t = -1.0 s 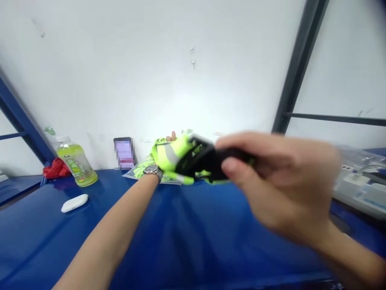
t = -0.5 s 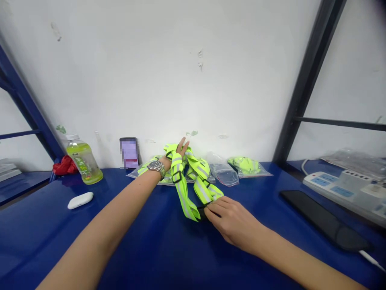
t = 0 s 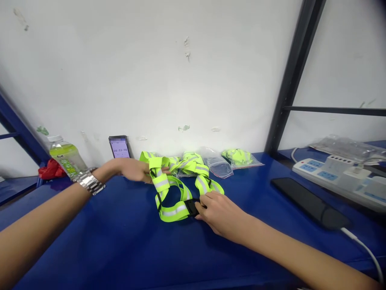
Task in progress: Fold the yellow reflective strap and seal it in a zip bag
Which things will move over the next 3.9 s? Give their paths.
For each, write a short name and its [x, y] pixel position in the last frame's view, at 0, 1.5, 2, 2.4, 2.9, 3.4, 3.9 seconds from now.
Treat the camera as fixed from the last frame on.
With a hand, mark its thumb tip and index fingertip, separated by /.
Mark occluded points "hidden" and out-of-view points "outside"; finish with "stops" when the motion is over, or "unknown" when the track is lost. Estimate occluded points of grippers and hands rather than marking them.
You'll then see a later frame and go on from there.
left hand: [155, 182]/[157, 176] [186, 226]/[187, 203] [184, 228]/[182, 210] [183, 221]/[180, 202] [182, 215]/[180, 198] [183, 216]/[181, 196] [187, 225]/[186, 200]
right hand: [200, 215]/[202, 215] [202, 223]/[196, 201] [204, 223]/[198, 201] [205, 218]/[198, 195] [211, 206]/[203, 183] [210, 209]/[202, 183] [204, 218]/[197, 186]

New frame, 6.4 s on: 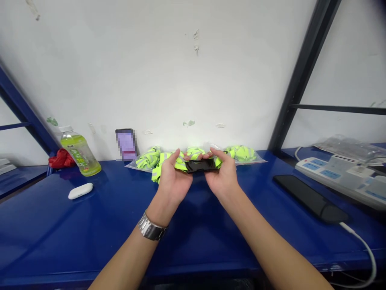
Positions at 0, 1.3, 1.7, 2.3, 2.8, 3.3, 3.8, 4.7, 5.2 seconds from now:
yellow reflective strap with black buckle: [188, 165] [181, 178] [181, 178] [178, 177] [185, 183] [187, 187] [183, 181] [183, 188] [184, 185]
left hand: [183, 153]/[183, 153] [191, 194]/[186, 195] [190, 191]/[184, 194] [194, 212]/[195, 199] [193, 210]/[201, 197] [193, 211]/[197, 208] [189, 201]/[187, 207] [187, 221]/[186, 203] [176, 198]/[176, 206]
right hand: [209, 148]/[216, 153] [196, 199]/[190, 189] [182, 204]/[184, 187] [190, 197]/[192, 195] [202, 213]/[201, 209] [206, 203]/[208, 211] [202, 200]/[202, 208] [198, 203]/[199, 200] [195, 199]/[202, 205]

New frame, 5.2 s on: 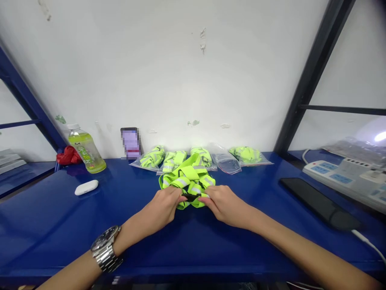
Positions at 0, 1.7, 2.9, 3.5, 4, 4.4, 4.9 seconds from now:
yellow reflective strap with black buckle: [188, 184] [192, 185] [193, 189] [198, 189] [195, 191] [197, 184] [200, 185]
right hand: [200, 199]/[207, 205] [202, 201]/[202, 189] [196, 199]/[202, 192] [204, 191]/[209, 189] [197, 191]/[204, 187] [200, 188]/[204, 183] [199, 175]/[211, 187]

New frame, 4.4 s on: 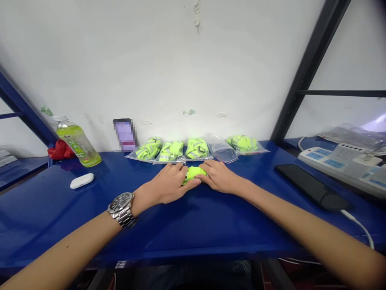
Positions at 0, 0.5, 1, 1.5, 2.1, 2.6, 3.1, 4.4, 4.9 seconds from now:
yellow reflective strap with black buckle: [194, 174] [196, 175] [191, 172] [194, 169] [194, 172] [199, 164] [203, 163] [209, 163] [208, 176]
left hand: [196, 183]/[189, 176] [193, 185]/[192, 173] [190, 185]/[188, 173] [180, 179]/[194, 157] [178, 180]/[194, 161] [198, 177]/[199, 151] [216, 180]/[202, 148] [213, 181]/[207, 148] [202, 182]/[212, 166]
right hand: [196, 178]/[201, 173] [195, 165]/[207, 177] [191, 186]/[195, 161] [192, 179]/[194, 172] [194, 189]/[193, 160] [201, 175]/[206, 159] unknown

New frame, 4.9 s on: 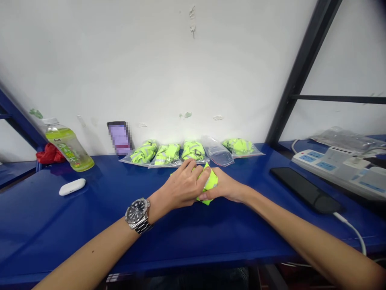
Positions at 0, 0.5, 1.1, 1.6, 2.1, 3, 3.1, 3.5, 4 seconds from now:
yellow reflective strap with black buckle: [205, 181] [211, 183] [239, 159] [244, 159] [237, 165] [222, 181] [221, 182] [222, 185] [213, 184]
clear plastic zip bag: [218, 152] [218, 152] [218, 152] [220, 149] [199, 160] [181, 174] [175, 178] [180, 179] [176, 181]
left hand: [199, 187]/[209, 171] [209, 188]/[217, 172] [218, 170]/[219, 149] [214, 146]/[213, 148] [220, 175]/[218, 173] [207, 191]/[209, 170] [203, 191]/[211, 166] [213, 194]/[214, 162] [210, 190]/[214, 161]
right hand: [203, 202]/[200, 188] [206, 197]/[200, 178] [236, 163]/[234, 149] [241, 162]/[239, 150] [230, 169]/[230, 159] [216, 189]/[214, 182] [216, 189]/[213, 183] [214, 175]/[216, 183] [203, 179]/[215, 183]

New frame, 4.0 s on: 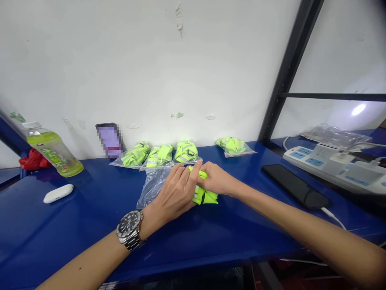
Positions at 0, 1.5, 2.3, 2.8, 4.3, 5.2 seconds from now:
yellow reflective strap with black buckle: [202, 186] [196, 187] [195, 190] [191, 190] [185, 169] [178, 168]
clear plastic zip bag: [160, 186] [157, 182] [155, 183] [150, 184] [167, 166] [166, 168]
left hand: [199, 192]/[201, 163] [194, 190]/[200, 164] [192, 193]/[199, 166] [191, 196]/[197, 168] [183, 182]/[178, 182] [181, 183]/[178, 193]
right hand: [191, 181]/[204, 184] [187, 178]/[188, 181] [188, 178]/[188, 183] [191, 200]/[183, 187] [192, 166]/[190, 168] [184, 184]/[180, 170]

